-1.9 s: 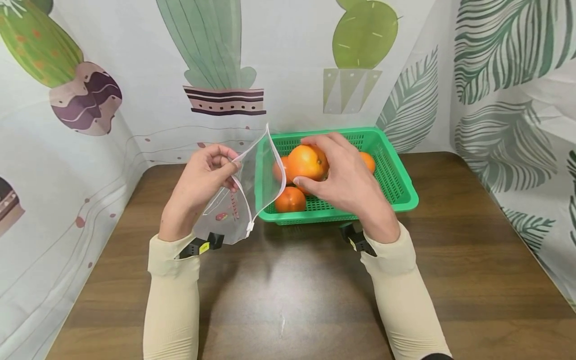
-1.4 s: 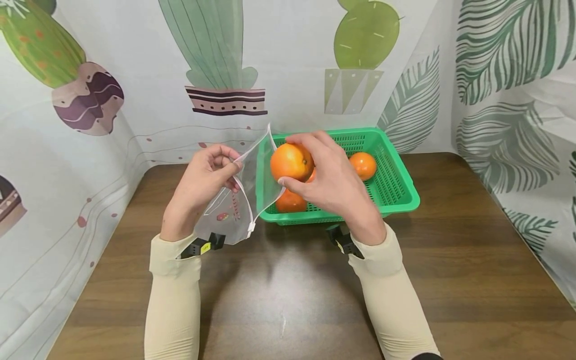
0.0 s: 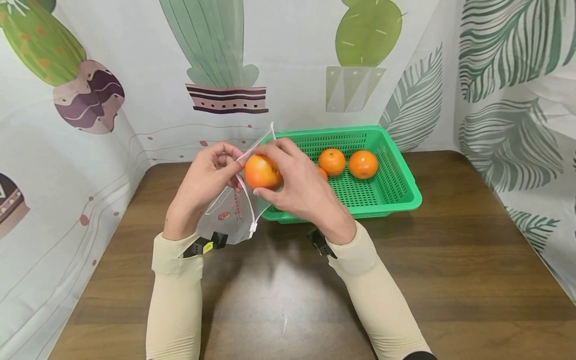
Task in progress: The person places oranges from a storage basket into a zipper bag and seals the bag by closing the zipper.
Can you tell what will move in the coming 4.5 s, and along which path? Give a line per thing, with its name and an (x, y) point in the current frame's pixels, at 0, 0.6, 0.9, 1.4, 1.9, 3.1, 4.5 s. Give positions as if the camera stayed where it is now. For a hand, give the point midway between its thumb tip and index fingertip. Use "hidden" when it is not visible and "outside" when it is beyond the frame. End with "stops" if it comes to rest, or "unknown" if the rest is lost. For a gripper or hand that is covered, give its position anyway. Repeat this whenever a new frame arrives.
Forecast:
orange: (263, 173) (260, 177) (258, 178) (252, 181) (250, 183) (246, 185) (220, 200)
right hand: (255, 174) (253, 177) (251, 178) (252, 176) (267, 163) (288, 173) (290, 195)

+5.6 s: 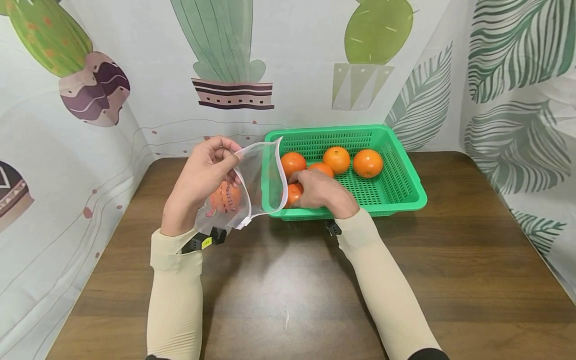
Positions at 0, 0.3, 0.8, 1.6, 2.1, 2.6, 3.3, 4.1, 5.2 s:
orange: (295, 195) (296, 194) (295, 193) (297, 187) (299, 183) (302, 179) (303, 178) (297, 180) (275, 188)
right hand: (292, 195) (294, 195) (295, 193) (296, 189) (299, 186) (302, 181) (302, 179) (295, 181) (272, 190)

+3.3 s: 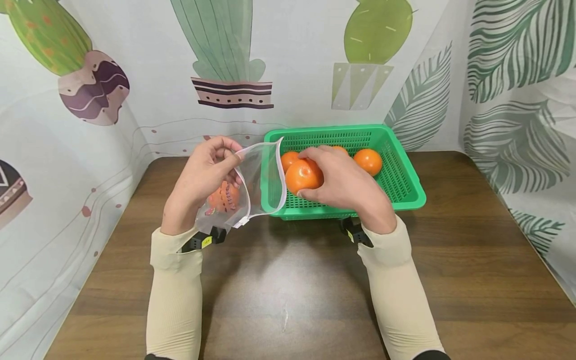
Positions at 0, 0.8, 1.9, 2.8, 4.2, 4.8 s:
orange: (302, 177) (296, 179) (275, 187) (265, 188) (240, 194) (234, 195)
right hand: (301, 178) (294, 180) (272, 189) (263, 189) (262, 186) (271, 181)

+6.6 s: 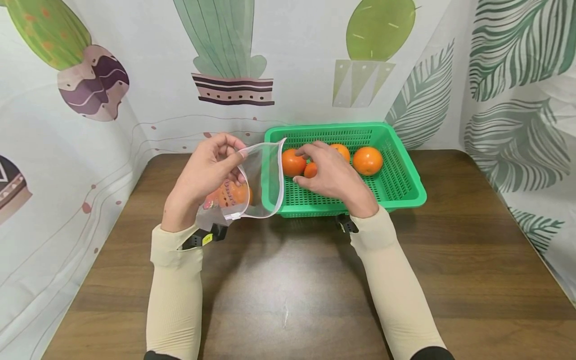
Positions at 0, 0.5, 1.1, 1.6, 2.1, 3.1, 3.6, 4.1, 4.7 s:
orange: (317, 173) (317, 173) (317, 172) (314, 175) (315, 184) stops
right hand: (298, 168) (302, 168) (308, 170) (310, 176) (312, 183) stops

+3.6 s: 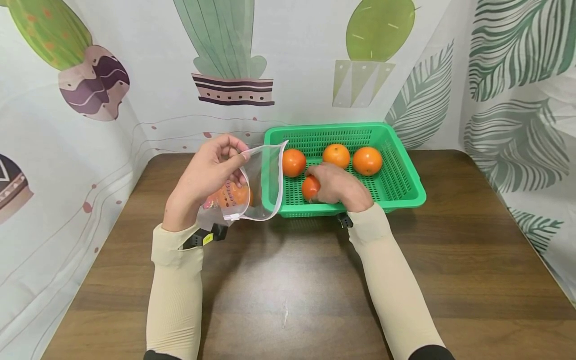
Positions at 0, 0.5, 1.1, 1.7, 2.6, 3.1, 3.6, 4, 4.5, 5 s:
orange: (314, 188) (313, 187) (311, 185) (310, 182) (305, 182) (303, 182) (299, 181) (295, 182) (287, 182) (277, 183)
right hand: (314, 186) (311, 186) (311, 187) (308, 183) (303, 181) (299, 182) (294, 185) (290, 185) (283, 186) (273, 187)

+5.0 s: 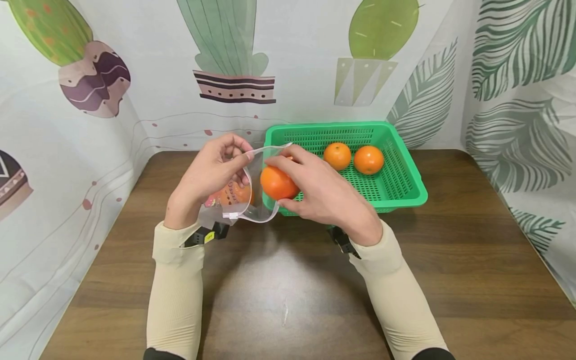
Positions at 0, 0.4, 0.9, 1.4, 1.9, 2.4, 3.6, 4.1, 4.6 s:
orange: (278, 181) (272, 181) (268, 182) (267, 181) (267, 181) (267, 181) (247, 180) stops
right hand: (274, 185) (267, 186) (263, 184) (262, 183) (262, 183) (262, 183) (276, 169) (288, 163) (295, 154)

